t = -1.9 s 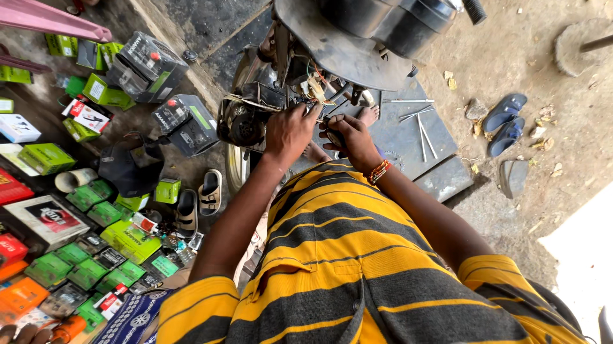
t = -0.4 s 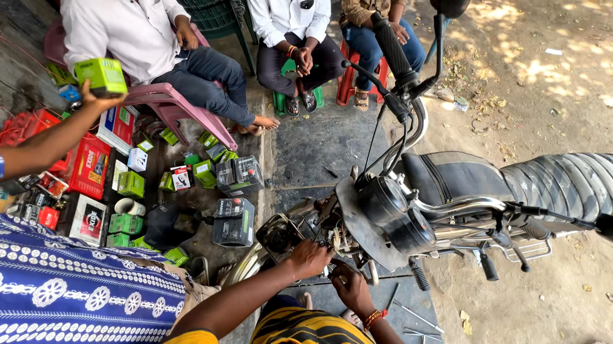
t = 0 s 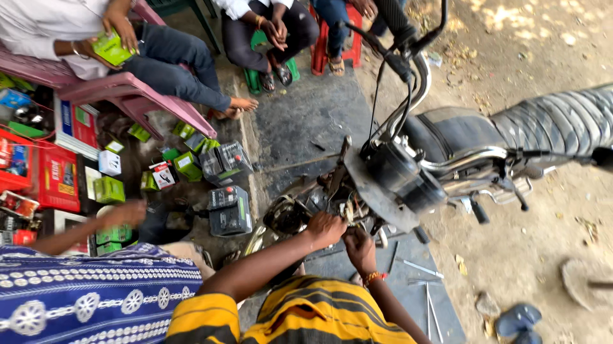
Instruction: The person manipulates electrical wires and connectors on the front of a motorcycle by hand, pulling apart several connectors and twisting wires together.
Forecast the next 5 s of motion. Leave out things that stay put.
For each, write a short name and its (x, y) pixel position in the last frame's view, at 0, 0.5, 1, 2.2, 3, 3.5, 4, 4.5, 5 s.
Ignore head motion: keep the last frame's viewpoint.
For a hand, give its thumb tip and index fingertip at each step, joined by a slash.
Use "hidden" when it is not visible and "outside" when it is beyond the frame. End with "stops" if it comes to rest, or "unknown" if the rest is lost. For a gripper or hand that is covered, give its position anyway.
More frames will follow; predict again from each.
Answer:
left hand: (340, 228)/(339, 228) (333, 231)/(332, 231) (342, 226)/(337, 226) (343, 225)/(349, 216) (349, 225)/(352, 217) (349, 226)/(356, 220) (350, 226)/(357, 219) (353, 221)/(350, 218) (355, 221)/(353, 220)
right hand: (349, 237)/(348, 235) (337, 234)/(341, 232) (346, 230)/(342, 235) (350, 223)/(346, 219) (354, 224)/(350, 222) (356, 225)/(350, 221) (351, 225)/(349, 225) (350, 228)/(353, 223) (355, 227)/(355, 231)

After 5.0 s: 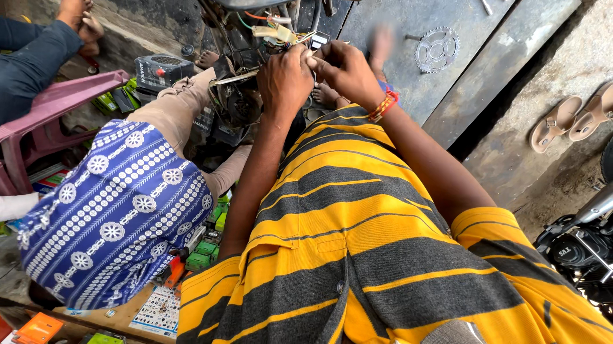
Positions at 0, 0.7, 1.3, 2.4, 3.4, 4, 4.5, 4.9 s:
bundle of coloured wires with plastic connectors: (284, 35) (301, 28) (318, 33) (305, 20) (304, 38) (306, 41) (300, 43) (294, 52)
left hand: (306, 52)/(304, 51) (333, 73)/(334, 77) (343, 70)/(339, 88) (331, 55)/(316, 51) (320, 51)/(320, 40) (323, 53)/(324, 45) (325, 62)/(324, 45) (317, 64)/(313, 60)
right hand: (312, 61)/(317, 63) (343, 87)/(338, 66) (331, 88)/(340, 94) (349, 51)/(336, 49) (327, 60)/(320, 55) (327, 59)/(325, 61) (325, 64)/(323, 61) (334, 75)/(329, 67)

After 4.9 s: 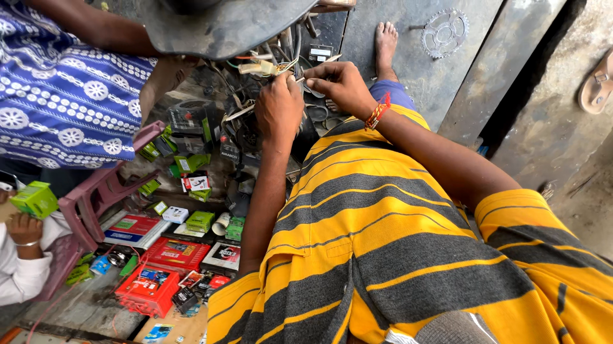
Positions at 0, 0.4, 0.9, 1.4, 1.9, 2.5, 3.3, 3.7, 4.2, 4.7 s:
bundle of coloured wires with plastic connectors: (270, 68) (266, 74) (291, 72) (295, 70) (311, 58) (320, 59) (324, 55) (320, 50) (310, 32) (295, 46)
left hand: (292, 75)/(290, 72) (289, 82)/(288, 77) (310, 83)/(305, 91) (310, 94)/(308, 92) (323, 92)/(323, 87) (332, 82)/(336, 77) (334, 74)/(330, 82) (325, 73)/(324, 70) (317, 63)/(314, 46) (313, 57)/(312, 58)
right hand: (311, 83)/(306, 77) (302, 76)/(296, 75) (320, 77)/(328, 75) (324, 79)/(319, 84) (329, 85)/(331, 94) (334, 87)/(336, 93) (343, 78)/(341, 85) (340, 62)/(335, 68) (332, 45)/(330, 52) (326, 64)/(324, 59)

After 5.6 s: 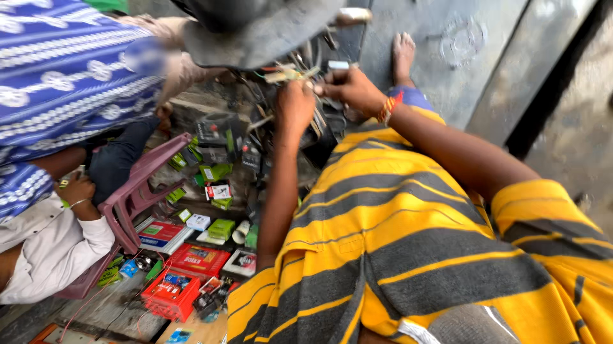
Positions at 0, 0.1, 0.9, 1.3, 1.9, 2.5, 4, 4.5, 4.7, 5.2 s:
bundle of coloured wires with plastic connectors: (291, 74) (295, 79) (295, 69) (294, 72) (298, 48) (293, 46) (298, 39) (306, 48) (306, 48) (303, 62)
left hand: (310, 87)/(307, 92) (313, 90)/(309, 95) (308, 93)/(303, 87) (312, 95)/(305, 87) (312, 65)/(305, 61) (310, 61)/(307, 56) (315, 60)/(309, 53) (319, 70)/(321, 74) (318, 72)/(319, 76) (314, 83)/(317, 87)
right hand: (320, 92)/(325, 96) (321, 94)/(327, 99) (323, 91)/(324, 95) (319, 102)/(321, 106) (316, 113)/(320, 109) (361, 76)/(365, 74) (387, 73)/(396, 70) (403, 86)/(410, 84) (399, 86)/(409, 88) (427, 96)/(435, 100)

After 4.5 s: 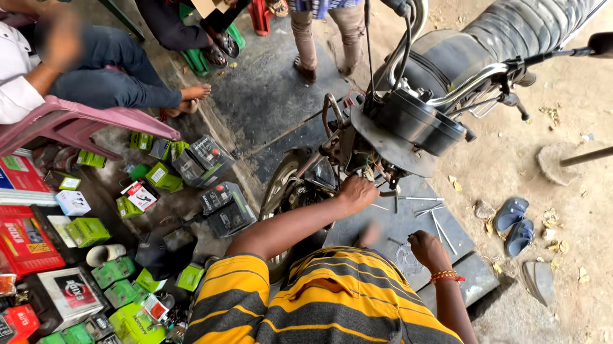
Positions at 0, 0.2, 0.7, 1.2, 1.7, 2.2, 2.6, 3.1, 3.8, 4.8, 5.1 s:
left hand: (366, 192)/(364, 195) (365, 193)/(363, 195) (362, 197)/(361, 201) (363, 199)/(360, 201) (361, 201)/(359, 196) (353, 191)/(350, 185) (356, 186)/(353, 179) (360, 187)/(355, 177) (359, 187)/(354, 179) (350, 173)/(357, 178) (351, 174)/(357, 180)
right hand: (412, 237)/(413, 238) (409, 235)/(411, 240) (421, 253)/(422, 259) (437, 232)/(433, 232) (440, 206)/(448, 214) (450, 214)/(454, 208) (411, 201)/(419, 206) (386, 172)/(386, 169) (381, 178)/(380, 172) (392, 180)/(388, 182) (393, 182)/(387, 182)

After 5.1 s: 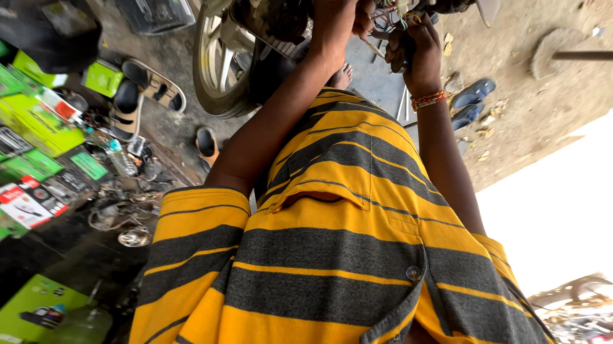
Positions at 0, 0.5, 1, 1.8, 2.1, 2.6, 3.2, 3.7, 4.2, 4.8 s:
bundle of coloured wires with plastic connectors: (393, 11) (387, 5) (392, 12) outside outside outside outside outside outside outside
left hand: outside/(364, 3) outside/(351, 8) (399, 5)/outside outside outside outside outside outside outside (444, 32)/outside
right hand: (414, 24)/(404, 21) (415, 17)/(406, 21) (396, 14)/(392, 14) outside outside outside outside outside (418, 6)/outside outside

